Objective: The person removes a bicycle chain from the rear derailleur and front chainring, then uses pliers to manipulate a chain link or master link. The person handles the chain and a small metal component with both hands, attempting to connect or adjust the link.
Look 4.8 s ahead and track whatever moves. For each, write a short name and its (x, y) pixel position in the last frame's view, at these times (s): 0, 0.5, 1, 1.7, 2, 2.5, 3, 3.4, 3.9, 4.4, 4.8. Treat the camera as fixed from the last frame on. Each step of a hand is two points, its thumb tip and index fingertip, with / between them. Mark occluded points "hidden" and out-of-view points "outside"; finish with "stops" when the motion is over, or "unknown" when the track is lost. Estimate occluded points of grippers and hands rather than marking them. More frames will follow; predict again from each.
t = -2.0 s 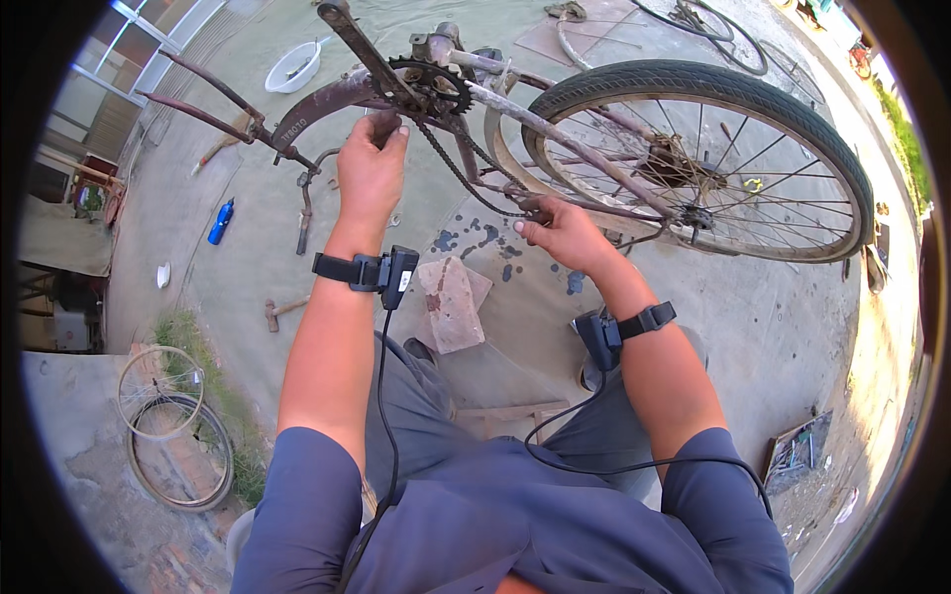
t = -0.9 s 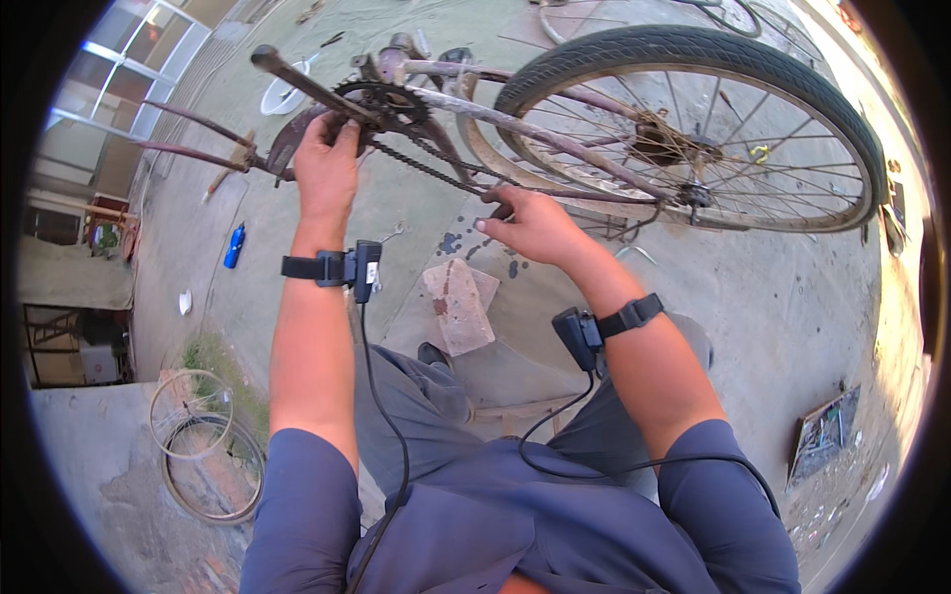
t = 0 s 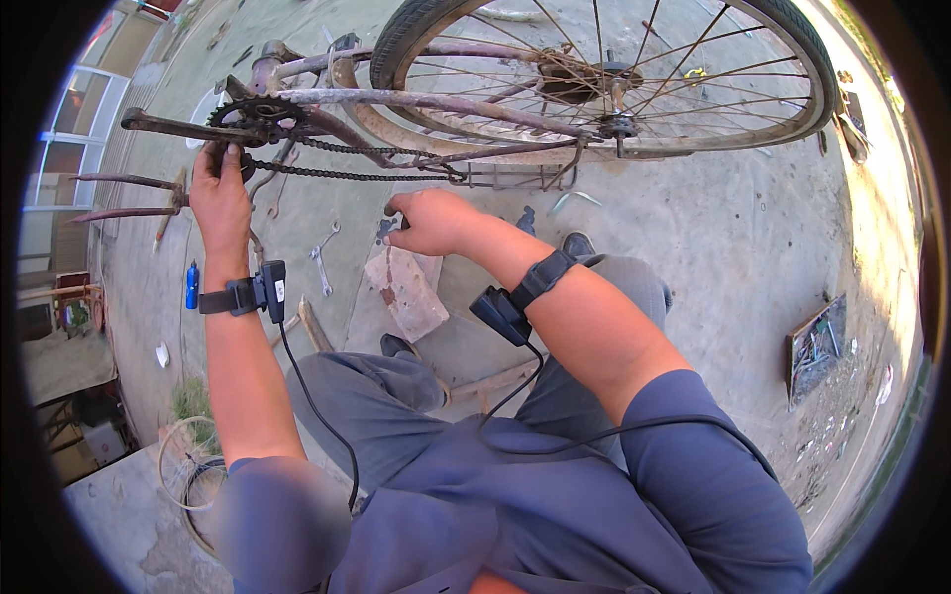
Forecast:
dark metal bicycle chain: (345, 166) (349, 168) (345, 170) (318, 167) (308, 174) (270, 172) (262, 144) (258, 142) (254, 142) (274, 217) (326, 243)
left hand: (231, 145)/(230, 135) (228, 142)/(232, 136) (230, 144)/(236, 135) (242, 140)/(249, 132) (224, 139)/(233, 129) (149, 125)/(162, 115) (140, 109)/(154, 97) (134, 105)/(146, 89) (126, 127)/(133, 107) (158, 226)/(167, 195) (201, 241)/(210, 205)
right hand: (387, 243)/(392, 217) (397, 271)/(394, 242) (393, 263)/(389, 234) (349, 146)/(356, 134) (357, 132)/(365, 125) (309, 69)/(320, 62) (305, 65)/(315, 61) (270, 69)/(286, 63) (260, 71)/(275, 65) (371, 158)/(375, 146) (476, 190)/(484, 194)

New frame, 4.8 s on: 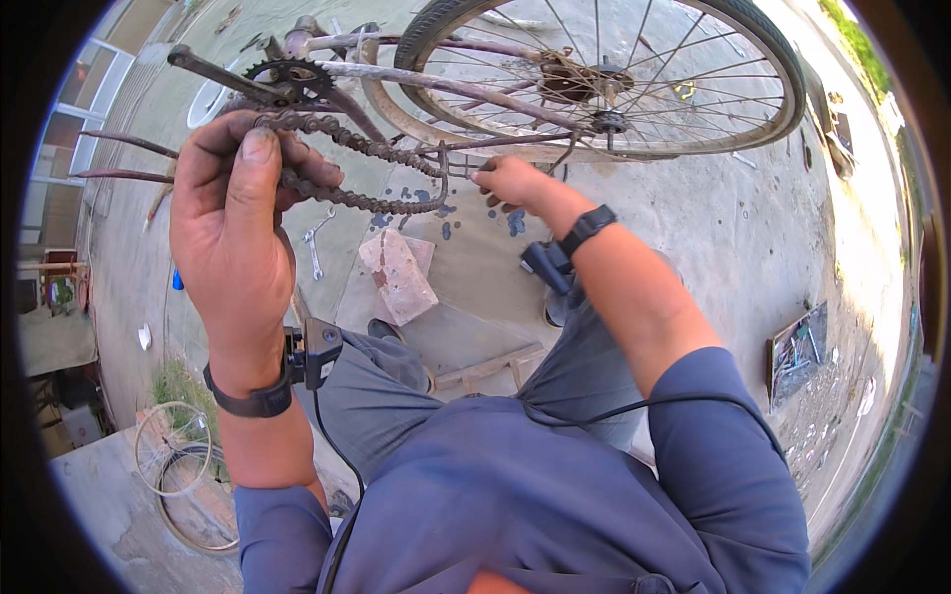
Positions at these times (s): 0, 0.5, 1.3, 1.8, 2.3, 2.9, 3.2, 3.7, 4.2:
dark metal bicycle chain: (364, 166) (362, 207) (410, 174) (397, 136) (417, 111) (378, 102) (377, 117) (399, 106) (446, 111)
left hand: (251, 144)/(262, 120) (196, 225)/(208, 196) (235, 218)/(237, 212) (257, 186)/(243, 165) (298, 162)/(286, 164) (240, 124)/(245, 115) (256, 129)/(247, 117) (255, 137)/(260, 117) (305, 152)/(313, 131)
right hand: (474, 176)/(481, 182) (501, 165)/(496, 166) (556, 150)/(544, 152) (583, 104)/(563, 95) (607, 79)/(591, 62) (563, 67)/(551, 58) (539, 60)/(530, 50) (608, 70)/(586, 53) (669, 83)/(645, 58)

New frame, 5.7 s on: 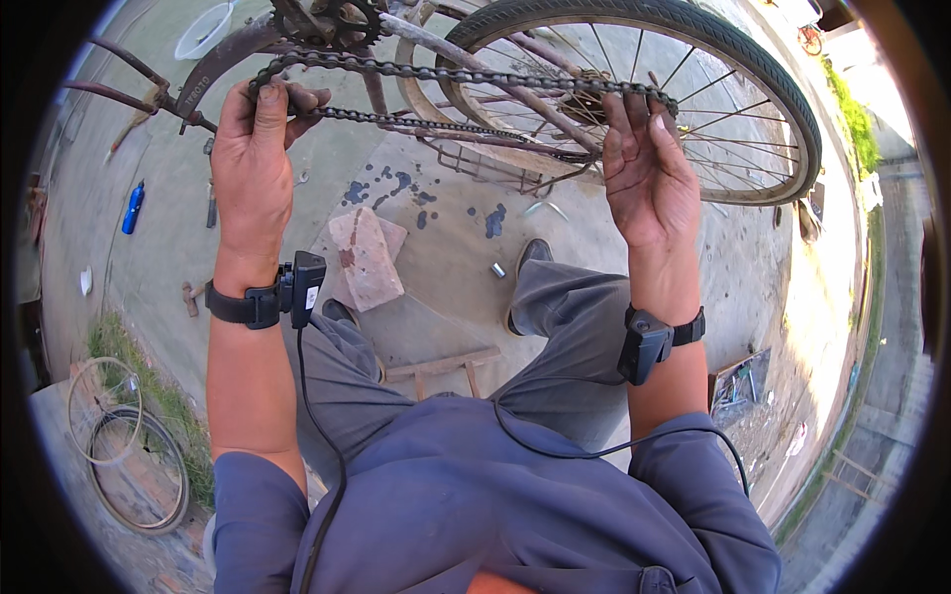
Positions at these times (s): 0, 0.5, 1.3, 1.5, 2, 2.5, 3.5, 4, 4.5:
dark metal bicycle chain: (461, 86) (443, 83) (372, 28) (354, 47) (327, 38) (342, 45) (330, 85) (329, 91) (328, 103)
left hand: (270, 90)/(291, 86) (276, 105)/(286, 95) (223, 57)/(234, 49) (217, 46)/(232, 37) (211, 8)/outside outside (270, 3)/(280, 1) (274, 10)/(278, 7) (277, 33)/(280, 26)
right hand: (661, 124)/(656, 104) (652, 113)/(649, 122) (526, 40)/(540, 38) (479, 51)/(485, 28) outside outside outside outside (348, 11)/outside

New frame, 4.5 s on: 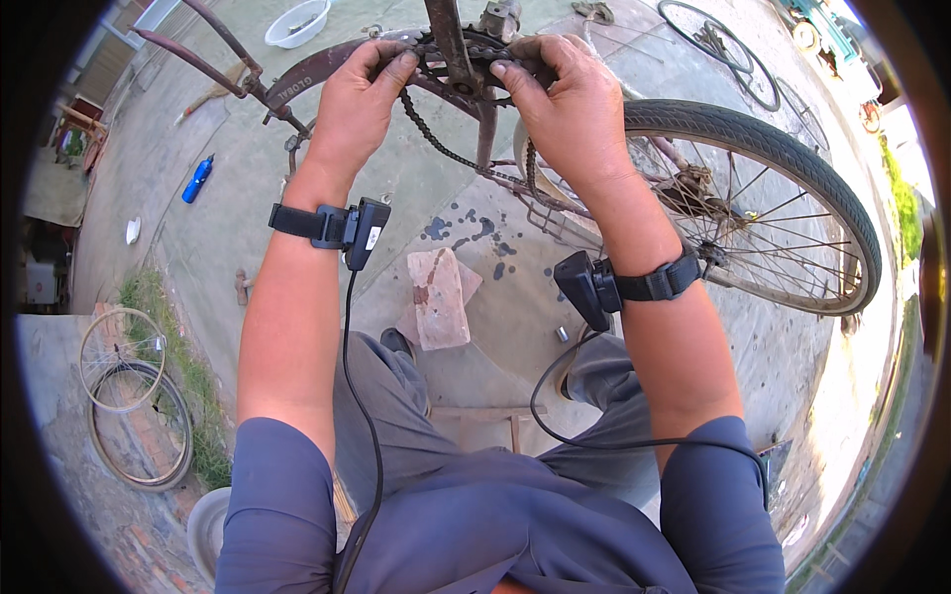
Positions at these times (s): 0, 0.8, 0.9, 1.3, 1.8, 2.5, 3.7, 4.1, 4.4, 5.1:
dark metal bicycle chain: (458, 154) (468, 148) (471, 150) (484, 154) (543, 161) (557, 165) (609, 167) (602, 161) (594, 171) (589, 174)
left hand: (410, 59)/(410, 51) (500, 186)/(486, 168) (509, 185)/(497, 167) (572, 229)/(574, 212) (635, 229)/(638, 219) (671, 252)/(674, 243) (696, 229)/(694, 228) (697, 235)/(695, 234) (680, 246)/(677, 242) (667, 248)/(665, 245)
right hand: (502, 66)/(520, 52) (703, 257)/(702, 244) (719, 259)/(715, 249) (735, 273)/(728, 267) (679, 273)/(683, 250) (672, 272)/(673, 248) (668, 271)/(665, 254) (675, 257)/(681, 247) (684, 263)/(689, 259) (691, 267)/(698, 268)

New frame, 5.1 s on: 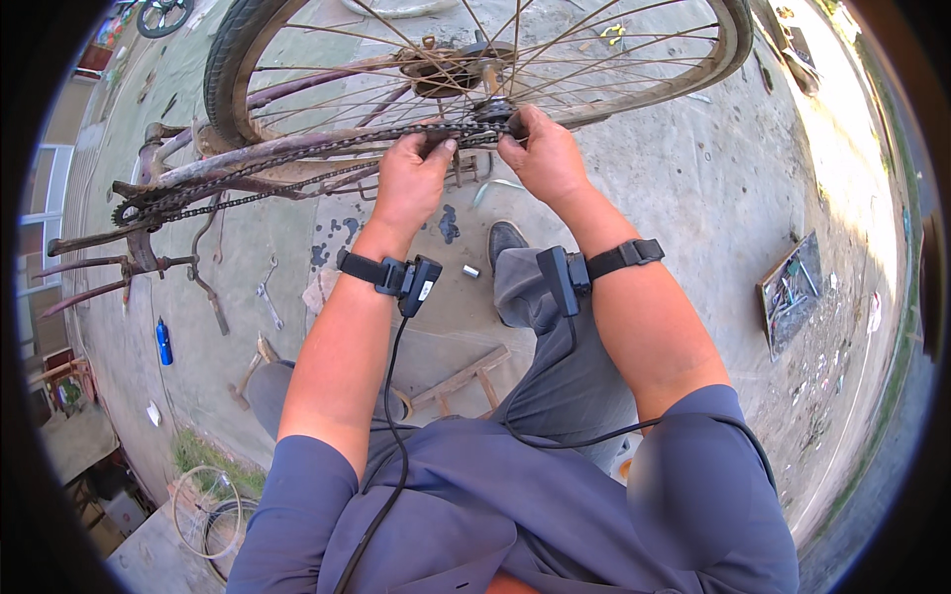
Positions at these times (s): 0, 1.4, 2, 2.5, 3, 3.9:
dark metal bicycle chain: (312, 156) (305, 174) (315, 171) (325, 160) stops
left hand: (451, 143)/(454, 139) (491, 155)/(500, 155) (489, 156)/(499, 154) (493, 160)/(500, 157) stops
right hand: (501, 139)/(515, 131) (510, 139)/(520, 129) (517, 147)/(520, 133) (535, 133)/(539, 120) (531, 114)/(537, 102) (527, 122)/(536, 113)

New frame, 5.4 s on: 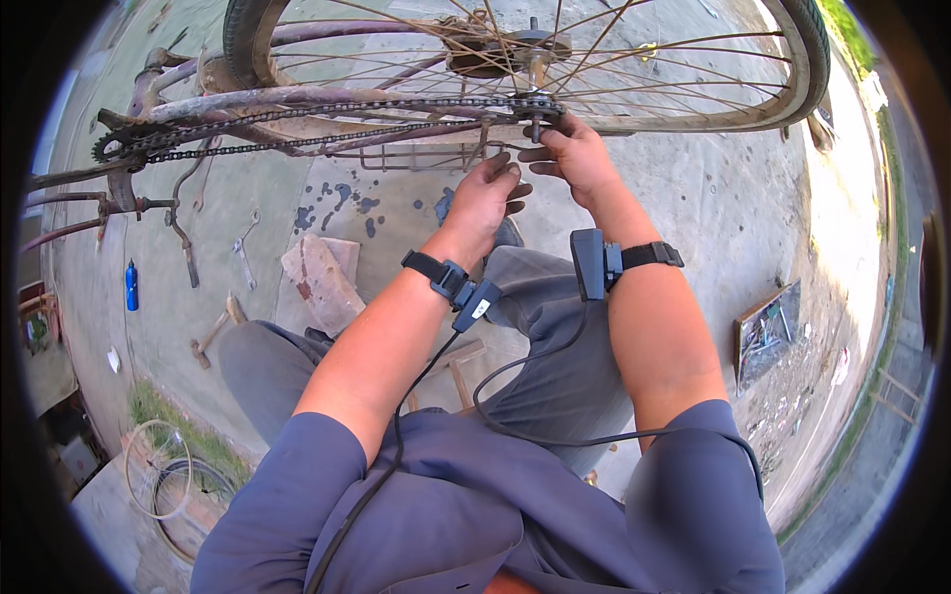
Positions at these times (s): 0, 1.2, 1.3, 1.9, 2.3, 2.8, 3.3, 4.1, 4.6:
left hand: (518, 168)/(515, 159) (476, 221)/(475, 214) (472, 222)/(471, 214) (363, 233)/(367, 222) (276, 264)/(284, 251) (285, 266)/(291, 248) (322, 281)/(324, 265) (445, 369)/(433, 351) (799, 308)/(768, 292)
right hand: (539, 132)/(534, 120) (561, 92)/(540, 102) (560, 93)/(538, 101) (631, 90)/(604, 106) (750, 118)/(707, 105) (651, 230)/(617, 215) (481, 233)/(474, 227) (671, 369)/(635, 363) (798, 451)/(776, 449)

